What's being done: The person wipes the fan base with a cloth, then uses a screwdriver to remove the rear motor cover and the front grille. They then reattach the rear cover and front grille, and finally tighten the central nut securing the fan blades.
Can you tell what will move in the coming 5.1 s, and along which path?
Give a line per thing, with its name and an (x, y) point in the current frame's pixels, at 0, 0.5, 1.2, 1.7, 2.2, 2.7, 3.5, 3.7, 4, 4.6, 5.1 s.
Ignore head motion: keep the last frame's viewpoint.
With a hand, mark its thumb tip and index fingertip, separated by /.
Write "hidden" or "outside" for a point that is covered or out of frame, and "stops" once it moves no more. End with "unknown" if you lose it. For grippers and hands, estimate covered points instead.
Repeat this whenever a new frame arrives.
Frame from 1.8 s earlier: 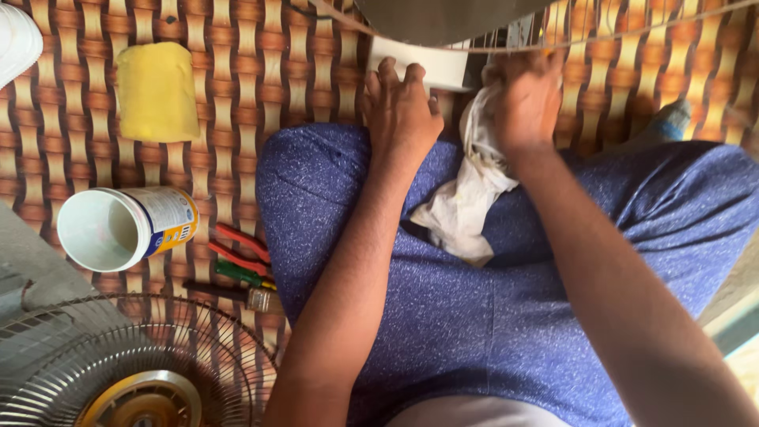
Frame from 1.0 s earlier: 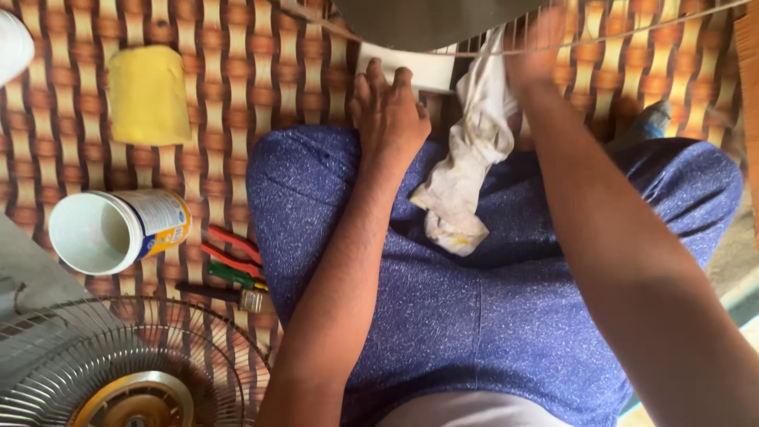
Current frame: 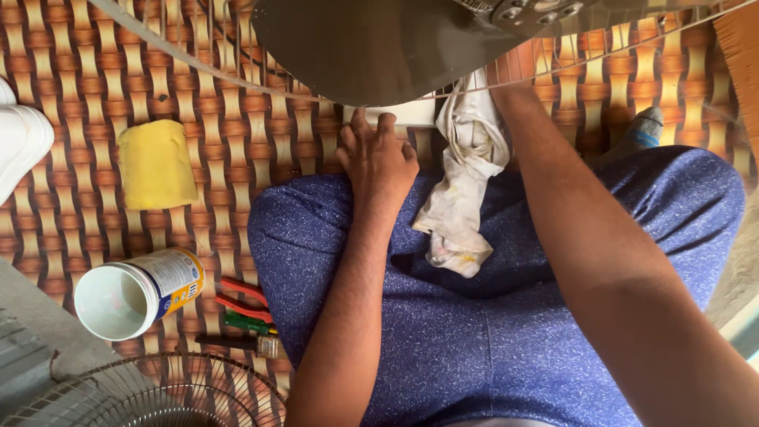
white cleaning cloth: (466, 172) (459, 183) (460, 166) (453, 190) (449, 196) (450, 222) (455, 211) (456, 206) (454, 179) (455, 201) (454, 177)
beige table fan: (409, 47) (409, 47) (409, 47) (436, 30) (413, 52) (519, 36) outside stops
left hand: (405, 149)/(388, 120) (407, 147)/(386, 118) (406, 146)/(381, 112) (376, 111)/(370, 106) (414, 132)/(411, 115) (457, 150)/(438, 144) (428, 145)/(439, 142) stops
right hand: (489, 40)/(502, 21) (494, 90)/(497, 85) (482, 48)/(495, 29) (477, 103)/(479, 91) (476, 105)/(480, 88) (482, 81)/(489, 66) (467, 126)/(462, 121) (464, 106)/(458, 94) (467, 29)/(483, 15) (464, 112)/(464, 105) (472, 22)/outside

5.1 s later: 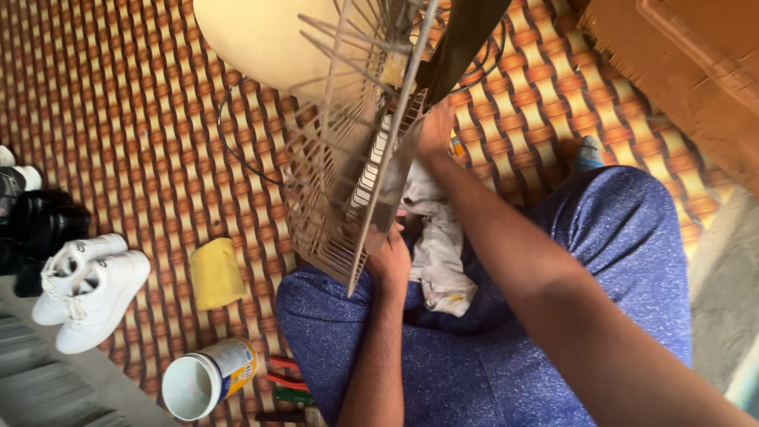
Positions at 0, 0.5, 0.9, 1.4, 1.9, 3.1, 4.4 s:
white cleaning cloth: (436, 237) (431, 231) (434, 253) (439, 228) (438, 229) (439, 229) (430, 250)
right hand: (413, 115)/(415, 98) (406, 138)/(406, 127) (436, 178)/(435, 167) (424, 117)/(423, 108) (425, 128)/(421, 114) (439, 122)/(438, 107) (426, 173)/(423, 173)

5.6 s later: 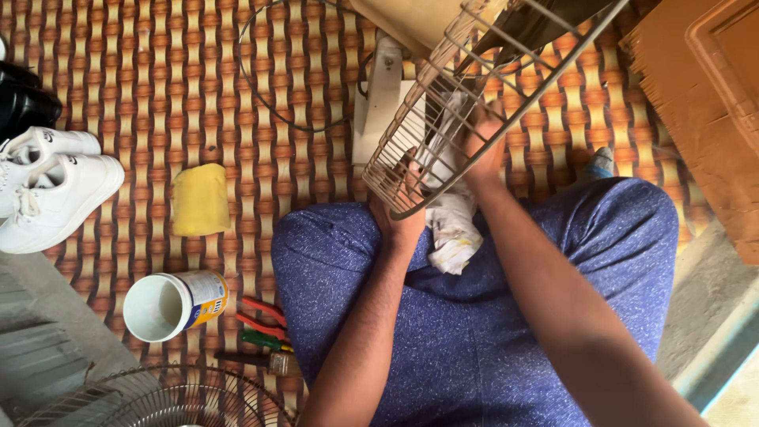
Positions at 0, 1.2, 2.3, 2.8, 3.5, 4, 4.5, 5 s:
white cleaning cloth: (448, 204) (446, 227) (446, 231) (446, 218) (449, 219) (450, 216) (450, 222) (455, 206)
left hand: (415, 170)/(415, 163) (409, 166)/(406, 180) (411, 165)/(409, 164) (408, 172)/(410, 177) (415, 172)/(407, 167) (415, 165)/(405, 159) (413, 176)/(405, 166) (409, 191)/(415, 189)
right hand: (464, 131)/(468, 108) (435, 124)/(434, 110) (445, 151)/(443, 134) (466, 148)/(471, 125) (461, 131)/(457, 124) (457, 128)/(463, 111) (466, 129)/(466, 121) (475, 81)/(477, 70)

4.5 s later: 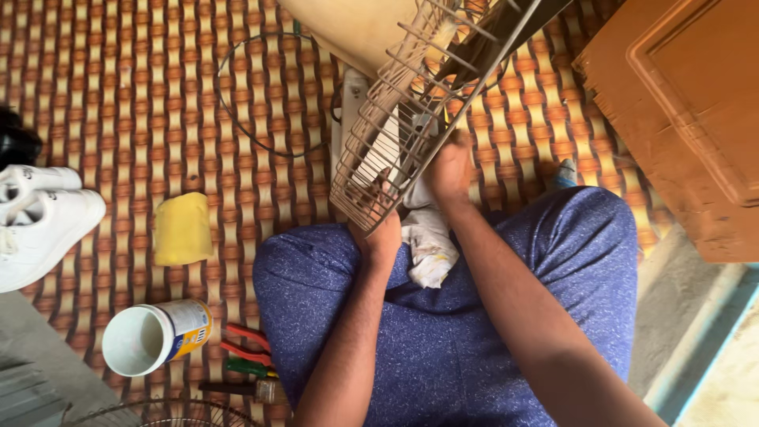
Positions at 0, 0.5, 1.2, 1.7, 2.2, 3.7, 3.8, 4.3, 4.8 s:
white cleaning cloth: (427, 235) (432, 220) (433, 236) (444, 220) (437, 235) (444, 250) (442, 253) (437, 255) (384, 227)
left hand: (389, 192)/(382, 183) (386, 206)/(392, 204) (392, 197)/(398, 202) (395, 205)/(391, 191) (393, 198)/(390, 191) (384, 199)/(380, 195) (382, 197)/(378, 195) (346, 192)/(336, 193) (362, 200)/(354, 187)
right hand: (436, 148)/(435, 141) (441, 106)/(442, 96) (410, 173)/(398, 161) (477, 138)/(481, 123) (388, 173)/(396, 143) (394, 180)/(386, 155) (392, 185)/(378, 159) (362, 186)/(351, 166) (380, 237)/(371, 207)

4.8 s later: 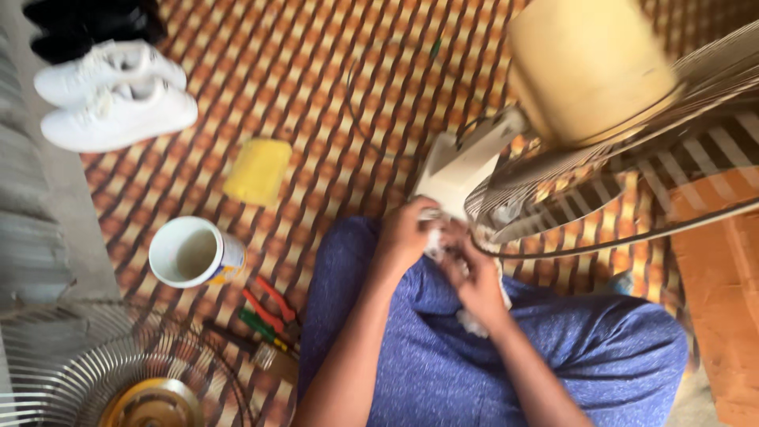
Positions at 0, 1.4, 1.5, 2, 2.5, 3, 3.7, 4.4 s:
white cleaning cloth: (448, 251) (510, 139) (502, 138) (424, 194) (414, 191) (376, 187) (369, 186) (389, 185)
beige table fan: (593, 148) (593, 148) (593, 148) (593, 148) (593, 148) (593, 148) (593, 148) (606, 121)
left hand: (439, 219)/(437, 204) (550, 44)/(579, 36) (539, 27)/(566, 14) (409, 153)/(414, 146) (368, 140)/(368, 125) (448, 216)/(438, 175) (406, 175)/(401, 161) (460, 167)/(470, 146)
right hand: (442, 259)/(446, 228) (534, 260)/(534, 245) (532, 260)/(531, 245) (525, 257)/(524, 246) (529, 259)/(527, 252) (535, 259)/(533, 246) (543, 260)/(538, 251) (537, 204)/(537, 186)

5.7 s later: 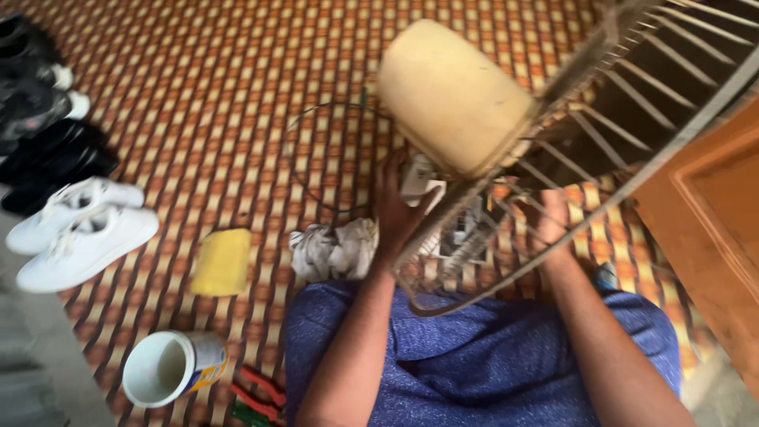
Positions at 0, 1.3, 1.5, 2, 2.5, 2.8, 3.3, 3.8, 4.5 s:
beige table fan: (504, 154) (515, 147) (499, 138) (501, 134) (499, 134) (505, 139) (499, 128) (498, 131) (524, 136)
left hand: (440, 188)/(398, 150) (436, 203)/(404, 181) (429, 211)/(405, 188) (432, 214)/(407, 194) (441, 209)/(405, 185) (447, 197)/(420, 176) (443, 206)/(424, 183) (444, 212)/(423, 185) (443, 196)/(413, 177)
right hand: (546, 184)/(534, 180) (535, 174)/(519, 180) (562, 174)/(524, 177) (560, 220)/(521, 221) (604, 213)/(575, 199) (608, 208)/(593, 194) (595, 163)/(578, 171) (527, 194)/(527, 187) (567, 174)/(538, 172)

